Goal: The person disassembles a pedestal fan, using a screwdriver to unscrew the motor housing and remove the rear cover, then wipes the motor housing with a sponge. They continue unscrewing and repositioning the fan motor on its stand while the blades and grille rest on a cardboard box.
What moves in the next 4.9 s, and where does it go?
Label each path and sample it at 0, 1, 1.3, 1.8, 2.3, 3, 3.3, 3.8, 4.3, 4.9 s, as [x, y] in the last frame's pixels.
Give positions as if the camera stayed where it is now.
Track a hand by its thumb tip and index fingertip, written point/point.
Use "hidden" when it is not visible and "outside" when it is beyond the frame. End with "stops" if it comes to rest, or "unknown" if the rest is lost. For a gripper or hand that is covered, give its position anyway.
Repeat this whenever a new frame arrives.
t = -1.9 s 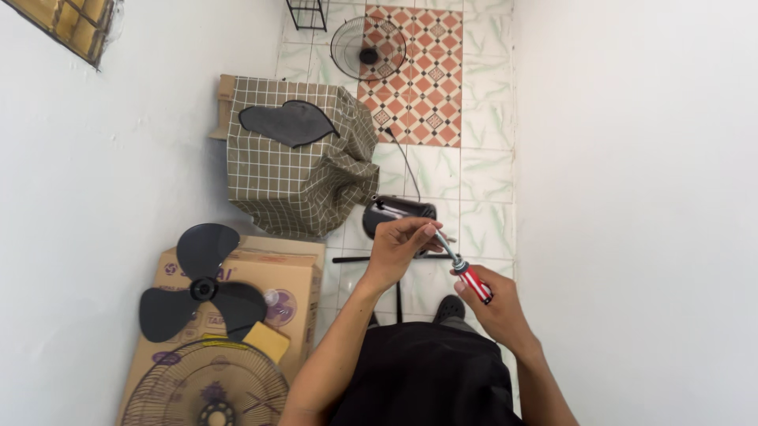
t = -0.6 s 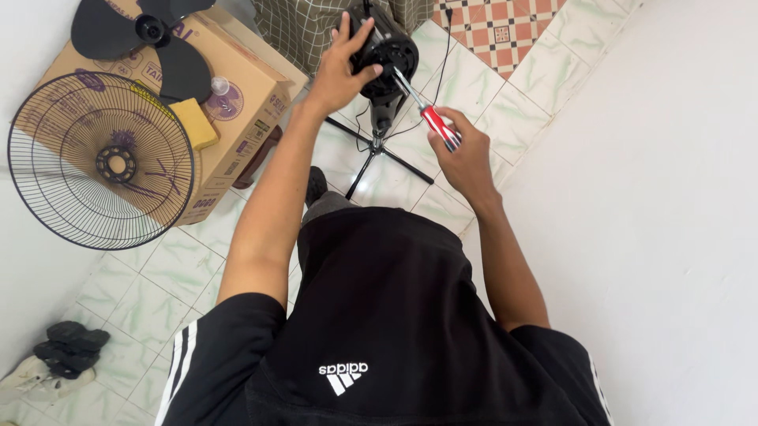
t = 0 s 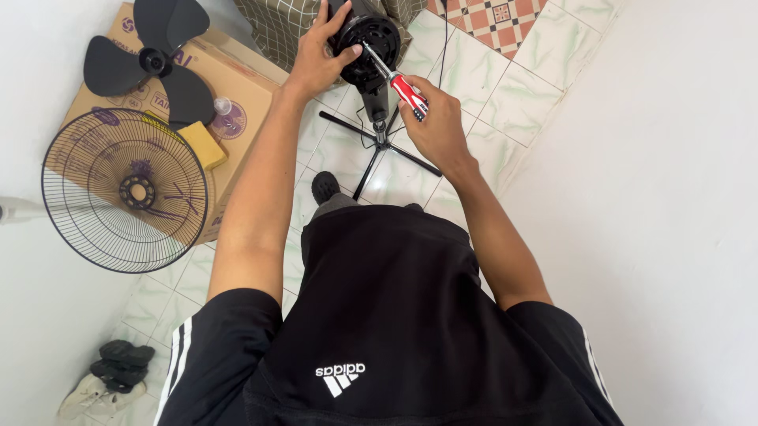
screwdriver with stars-and-stripes handle: [399, 84] [394, 42] [381, 48] [367, 55] [379, 66] [372, 68] [371, 64] [367, 57] [368, 40] [375, 34]
small silver screw: [365, 45] [355, 15] hidden hidden hidden hidden hidden hidden hidden hidden
left hand: [363, 48]/outside [359, 28]/outside [349, 27]/outside [353, 31]/outside [359, 37]/outside [347, 40]/outside [345, 38]/outside [343, 33]/outside [342, 21]/outside [344, 17]/outside
right hand: [403, 102]/[404, 79] [399, 61]/[421, 28] [389, 76]/[415, 72] [366, 76]/[397, 71] [379, 100]/[412, 79] [377, 99]/[400, 88] [375, 94]/[402, 86] [370, 85]/[396, 71] [377, 77]/[394, 49] [382, 61]/[410, 33]

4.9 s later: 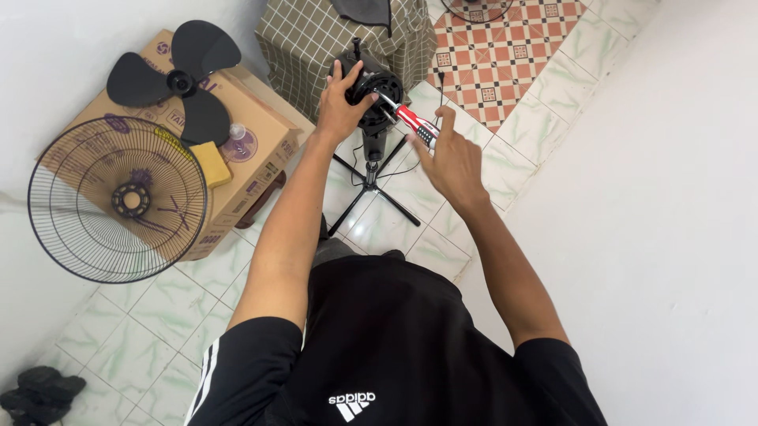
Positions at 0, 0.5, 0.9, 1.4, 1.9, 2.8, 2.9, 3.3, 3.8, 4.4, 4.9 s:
screwdriver with stars-and-stripes handle: [409, 117] [415, 119] [418, 119] [419, 123] [424, 133] [428, 127] [429, 128] [431, 138] [434, 142] [423, 132] [425, 128]
left hand: [379, 97]/[363, 58] [385, 96]/[367, 60] [387, 100]/[368, 64] [387, 102]/[369, 66] [391, 109]/[374, 73] [394, 108]/[378, 72] [395, 109]/[379, 73] [399, 116]/[387, 79] [401, 122]/[389, 83] [393, 116]/[380, 77] [390, 110]/[374, 71]
right hand: [412, 138]/[436, 121] [420, 143]/[440, 120] [428, 134]/[448, 132] [425, 142]/[446, 131] [431, 148]/[443, 140] [434, 150]/[453, 140] [435, 148]/[455, 137] [435, 160]/[467, 144] [446, 159]/[463, 159] [434, 160]/[450, 145] [435, 149]/[452, 148]

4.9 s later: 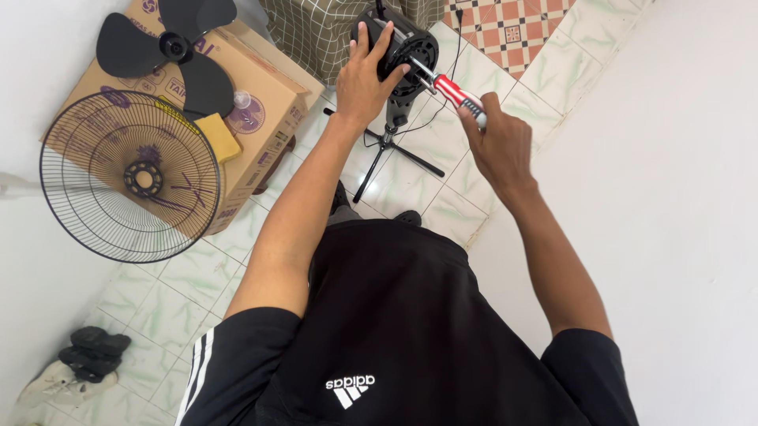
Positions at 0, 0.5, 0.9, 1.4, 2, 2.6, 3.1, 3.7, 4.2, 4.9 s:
screwdriver with stars-and-stripes handle: [449, 89] [449, 85] [453, 86] [450, 94] [454, 92] [481, 121] [399, 150] [321, 157] [317, 157] [316, 162]
left hand: [408, 67]/[389, 21] [405, 66]/[384, 23] [412, 63]/[389, 21] [412, 66]/[393, 23] [415, 67]/[398, 24] [431, 78]/[413, 30] [299, 132]/[289, 120] [271, 130]/[275, 126] [276, 136]/[279, 137] [277, 135]/[272, 134]
right hand: [460, 112]/[479, 110] [465, 105]/[478, 102] [462, 111]/[482, 104] [454, 121]/[471, 103] [464, 107]/[474, 119] [493, 134]/[494, 143] [413, 158]/[410, 175] [326, 166]/[329, 179] [320, 167]/[323, 181] [318, 172]/[322, 183]

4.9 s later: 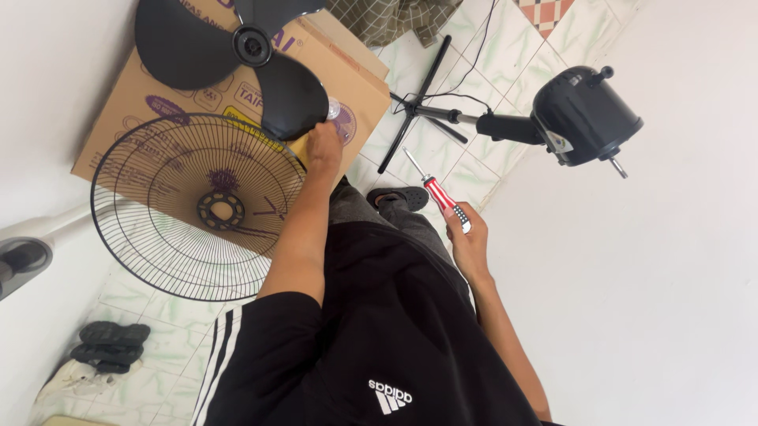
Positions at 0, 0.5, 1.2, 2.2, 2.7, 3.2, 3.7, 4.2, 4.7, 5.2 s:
screwdriver with stars-and-stripes handle: [437, 193] [428, 186] [438, 192] [517, 267] [496, 342] [449, 373] [417, 387] [422, 408] [430, 404] [419, 392]
left hand: [343, 132]/[335, 130] [340, 117]/[332, 118] [328, 120]/[325, 115] [362, 192]/[363, 183] [434, 238]/[441, 232] [441, 232]/[444, 226] [449, 238]/[452, 234] [399, 266]/[403, 260] [324, 275]/[326, 268] [285, 282]/[287, 274]
right hand: [447, 209]/[442, 213] [438, 203]/[432, 206] [448, 207]/[444, 215] [522, 282]/[504, 281] [496, 356]/[484, 351] [445, 385]/[436, 375] [412, 401]/[405, 389] [417, 422]/[409, 410] [426, 418]/[418, 410] [415, 408]/[405, 398]

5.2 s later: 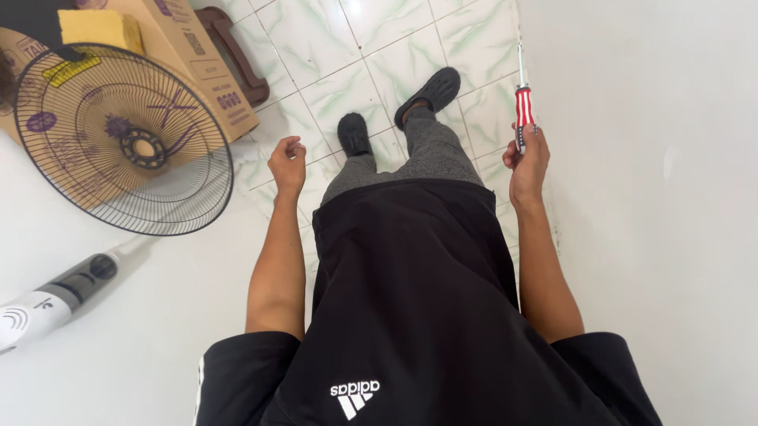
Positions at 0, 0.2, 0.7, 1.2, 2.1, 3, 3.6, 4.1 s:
screwdriver with stars-and-stripes handle: [523, 104] [496, 131] [467, 206] [471, 236] [517, 203] [524, 88] outside outside
small silver screw: hidden hidden hidden [287, 177] [316, 192] [347, 99] hidden hidden
left hand: [300, 146]/[297, 139] [291, 154]/[290, 146] [286, 162]/[286, 155] [294, 179]/[292, 171] [319, 194]/[316, 187] [350, 100]/[349, 92] outside outside
right hand: [532, 126]/[514, 128] [504, 152]/[486, 153] [470, 225]/[457, 219] [472, 254]/[460, 247] [523, 222]/[508, 217] [532, 105]/[518, 113] outside outside

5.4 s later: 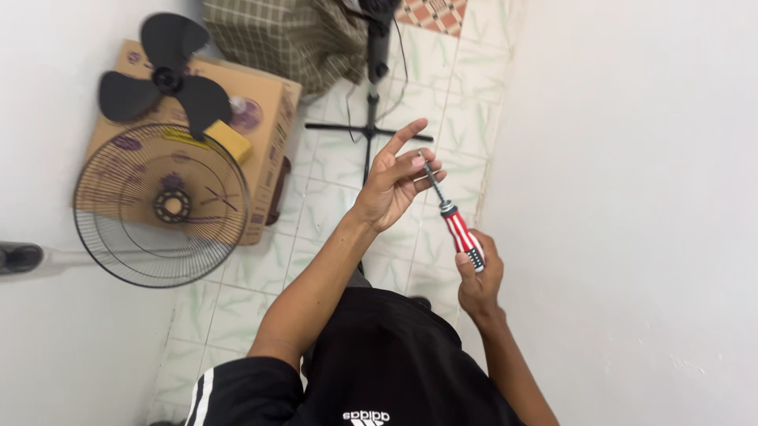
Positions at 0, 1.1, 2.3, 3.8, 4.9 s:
screwdriver with stars-and-stripes handle: [455, 222] [424, 81] [453, 50] [383, 8] [395, 4]
small silver screw: [420, 155] [369, 29] [399, 18] outside hidden
left hand: [420, 162]/[424, 124] [366, 27]/[356, 3] [405, 14]/[369, 10] outside [356, 3]/outside
right hand: [460, 252]/[466, 233] [438, 101]/[440, 87] [476, 56]/[464, 64] [394, 21]/[399, 27] [411, 16]/outside

